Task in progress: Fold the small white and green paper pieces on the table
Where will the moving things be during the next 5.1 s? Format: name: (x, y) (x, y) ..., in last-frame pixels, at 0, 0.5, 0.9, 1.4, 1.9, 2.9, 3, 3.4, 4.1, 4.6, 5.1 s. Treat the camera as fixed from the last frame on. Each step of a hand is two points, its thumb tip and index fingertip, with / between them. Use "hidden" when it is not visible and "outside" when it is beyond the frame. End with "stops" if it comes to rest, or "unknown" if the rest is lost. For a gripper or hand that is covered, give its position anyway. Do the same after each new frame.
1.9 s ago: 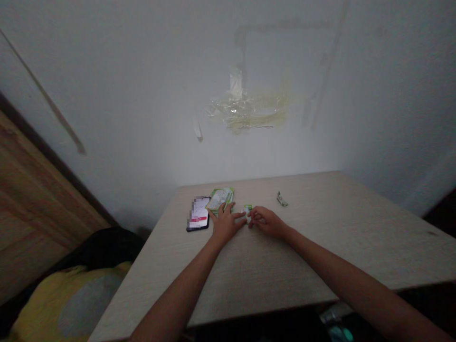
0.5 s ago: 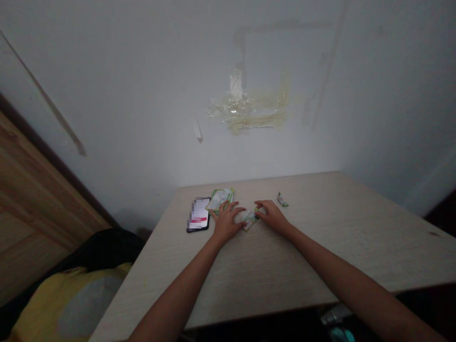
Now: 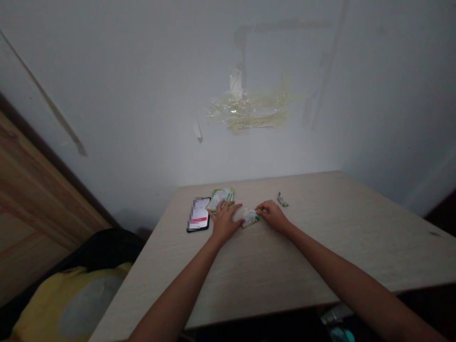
left hand: (243, 221)/(241, 206) (240, 215)/(241, 216) stops
right hand: (258, 212)/(255, 211) (257, 210)/(258, 211) (258, 212)/(258, 213) (257, 219)/(255, 220) (254, 221)/(255, 220) (258, 213)/(257, 212) (260, 213)/(259, 213) (262, 217)/(258, 219) (259, 219)/(255, 219) (258, 220)/(254, 221) (259, 217)/(255, 218)

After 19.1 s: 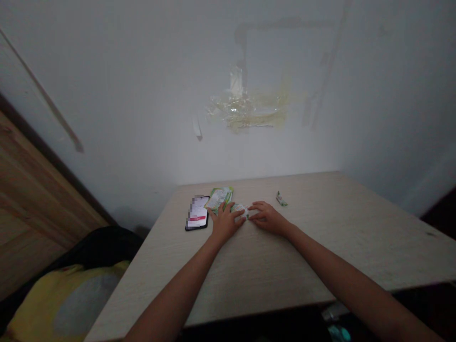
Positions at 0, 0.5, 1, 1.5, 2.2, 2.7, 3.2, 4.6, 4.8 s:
right hand: (254, 221)/(249, 221) (254, 221)/(249, 220) (254, 218)/(250, 217) (254, 215)/(249, 214) (253, 219)/(248, 218) (252, 220)/(247, 219) (258, 216)/(255, 212) stops

